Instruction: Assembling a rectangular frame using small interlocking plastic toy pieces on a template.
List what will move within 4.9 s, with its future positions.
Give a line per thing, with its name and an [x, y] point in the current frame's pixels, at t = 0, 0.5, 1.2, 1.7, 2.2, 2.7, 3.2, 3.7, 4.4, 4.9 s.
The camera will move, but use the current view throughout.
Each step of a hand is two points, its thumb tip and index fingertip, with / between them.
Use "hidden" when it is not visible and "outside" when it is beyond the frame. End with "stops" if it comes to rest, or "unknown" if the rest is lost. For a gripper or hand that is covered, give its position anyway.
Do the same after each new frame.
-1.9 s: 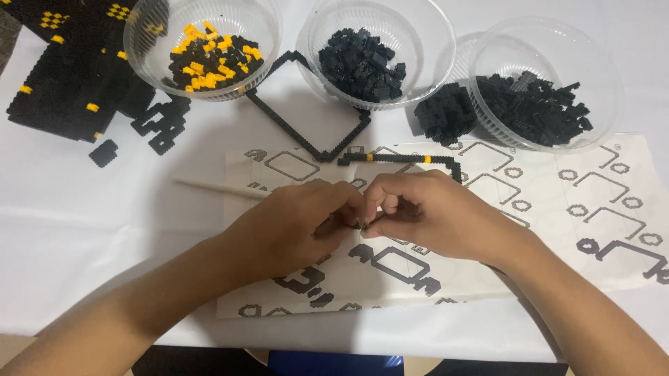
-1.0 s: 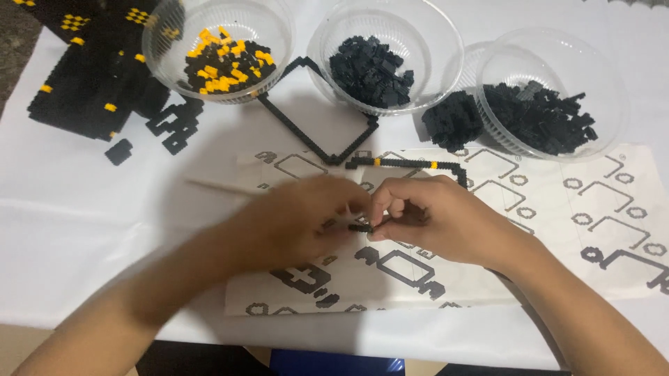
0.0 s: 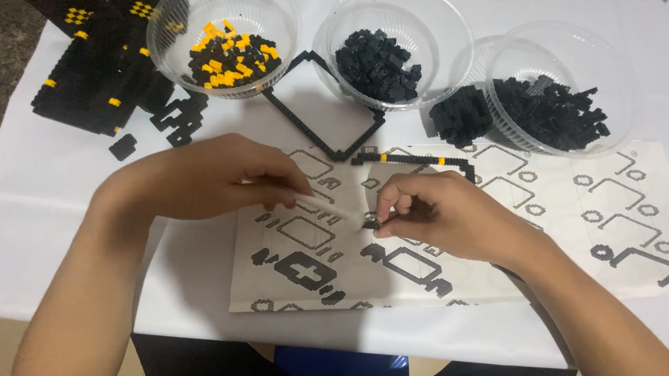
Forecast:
black and yellow U-shaped brick frame: [421, 160] [420, 160] [421, 160] [422, 160] [421, 160] [418, 164] [420, 163] [399, 173] [389, 174] [386, 172]
small white plastic mallet: [322, 206] [336, 219] [343, 202] [335, 199] [342, 200] [342, 209] [347, 210] [346, 157] [378, 163] [302, 201]
left hand: [291, 197]/[306, 206] [310, 210]/[324, 216] [312, 198]/[326, 207] [306, 193]/[316, 203] [312, 194]/[326, 203] [318, 202]/[328, 212] [318, 201]/[330, 204] [314, 160]/[332, 159] [342, 167]/[363, 156] [280, 189]/[286, 191]
right hand: [381, 234]/[382, 226] [382, 233]/[383, 226] [379, 234]/[382, 233] [381, 235]/[376, 213] [380, 236]/[364, 196] [445, 178]/[431, 163] [443, 177]/[482, 223] [429, 222]/[456, 234] [439, 249]/[448, 239] [415, 220]/[405, 199]

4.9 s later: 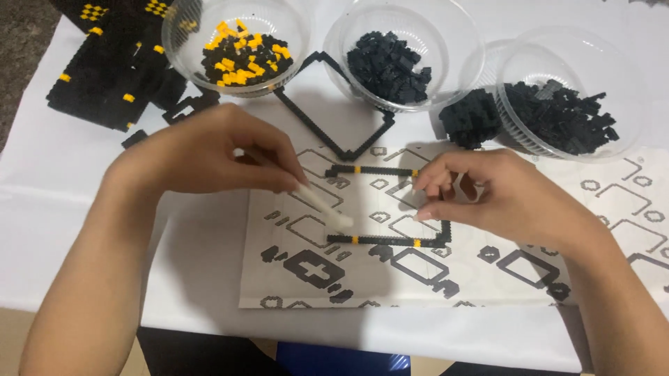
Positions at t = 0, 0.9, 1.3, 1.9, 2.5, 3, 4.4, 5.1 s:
small white plastic mallet: [314, 198] [268, 153] [273, 134] [298, 149] [280, 152] [265, 154] stops
left hand: [292, 186]/[298, 188] [252, 148]/[249, 149] [253, 130]/[252, 129] [279, 123]/[281, 118] [330, 169]/[347, 153] [330, 170]/[342, 159] [405, 43]/[422, 46] [431, 7]/[433, 16]
right hand: [423, 220]/[414, 199] [418, 184]/[419, 166] [423, 182]/[416, 177] [425, 181]/[416, 176] [423, 177]/[420, 179] [434, 171]/[423, 174] [426, 174]/[412, 174] [434, 171]/[412, 180]

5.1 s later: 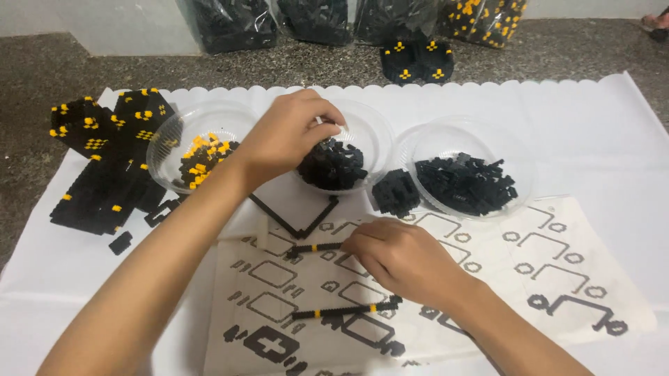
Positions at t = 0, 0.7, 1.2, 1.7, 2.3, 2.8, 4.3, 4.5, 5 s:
black and yellow U-shaped brick frame: [337, 247] [325, 245] [334, 237] [356, 237] [376, 265] [361, 235] stops
left hand: [337, 125]/[343, 128] [272, 263]/[286, 250] [288, 300]/[297, 297] [293, 293]/[307, 282] [301, 291]/[307, 291] [304, 277]/[315, 271] [296, 288]/[297, 281] stops
right hand: [358, 245]/[347, 252] [332, 267]/[321, 269] [319, 305]/[314, 294] [327, 298]/[323, 292] [319, 302]/[314, 293] [324, 292]/[328, 290] [322, 295]/[322, 290] [320, 294]/[327, 292] [321, 293]/[327, 294]

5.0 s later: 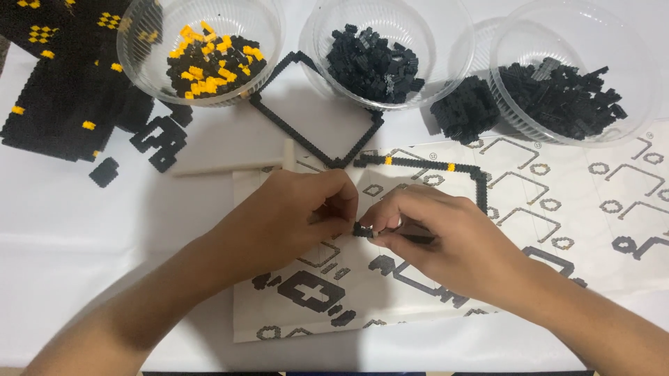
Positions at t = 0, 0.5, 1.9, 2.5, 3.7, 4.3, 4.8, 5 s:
small white plastic mallet: [241, 168] [241, 168] [332, 224] [330, 220] [328, 220] [327, 220] [318, 181] [324, 216]
left hand: [342, 226]/[346, 219] [341, 226]/[347, 218] [319, 225]/[337, 222] [314, 219]/[324, 220] [315, 222]/[321, 224] [311, 218]/[323, 223] [302, 184]/[323, 164] [311, 213]/[337, 197]

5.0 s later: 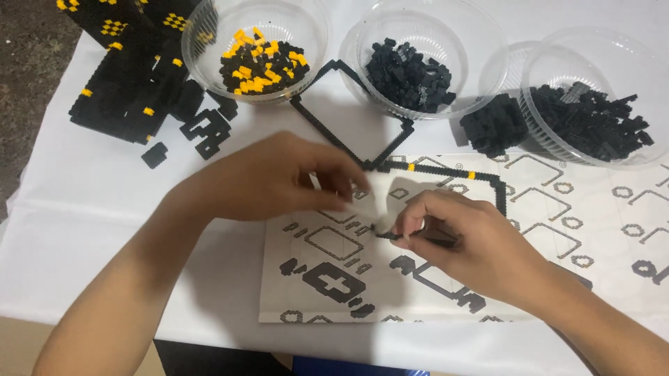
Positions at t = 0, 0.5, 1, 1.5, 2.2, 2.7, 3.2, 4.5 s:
black and yellow U-shaped brick frame: [451, 171] [451, 172] [452, 173] [450, 173] [451, 172] [442, 167] [453, 188] [437, 149]
small white plastic mallet: [358, 209] [352, 217] [357, 209] [360, 215] [317, 204] [312, 211] stops
left hand: [344, 206]/[369, 194] [341, 212]/[359, 199] [345, 207]/[364, 194] [348, 212]/[365, 196] [314, 191]/[321, 182] [375, 246]/[397, 217] [389, 268]/[393, 239] [357, 150]/[355, 130]
right hand: [401, 242]/[411, 237] [400, 243]/[411, 236] [402, 243]/[414, 237] [402, 245]/[410, 241] [404, 241]/[413, 244] [430, 210]/[435, 200] [479, 147]/[472, 137] [485, 144]/[467, 150]

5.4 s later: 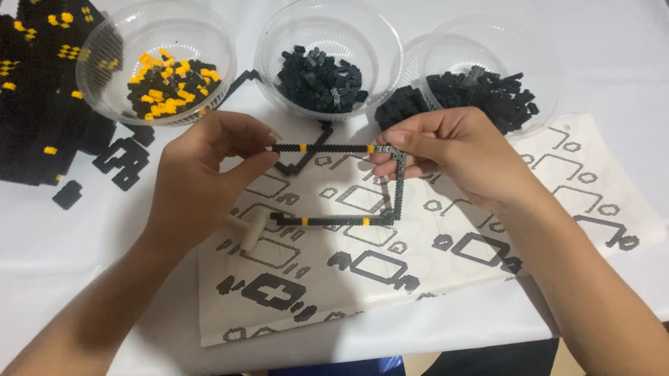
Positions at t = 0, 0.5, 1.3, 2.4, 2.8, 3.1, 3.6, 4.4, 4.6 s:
black and yellow U-shaped brick frame: [348, 148] [351, 151] [358, 171] [347, 176] [363, 166] [386, 164] [387, 173] [389, 162] [389, 162]
left hand: [272, 159]/[265, 141] [278, 176]/[271, 161] [250, 219]/[263, 216] [260, 155]/[266, 155] [297, 176]/[306, 168] [319, 190]/[331, 174] [322, 180]/[331, 172] [374, 230]/[393, 200] [361, 194]/[374, 184]
right hand: [392, 136]/[377, 144] [396, 126]/[385, 140] [378, 166]/[378, 172] [378, 157]/[374, 155] outside [479, 87]/[475, 84] [513, 72]/[487, 48] [508, 100]/[474, 86] [503, 96]/[476, 85]

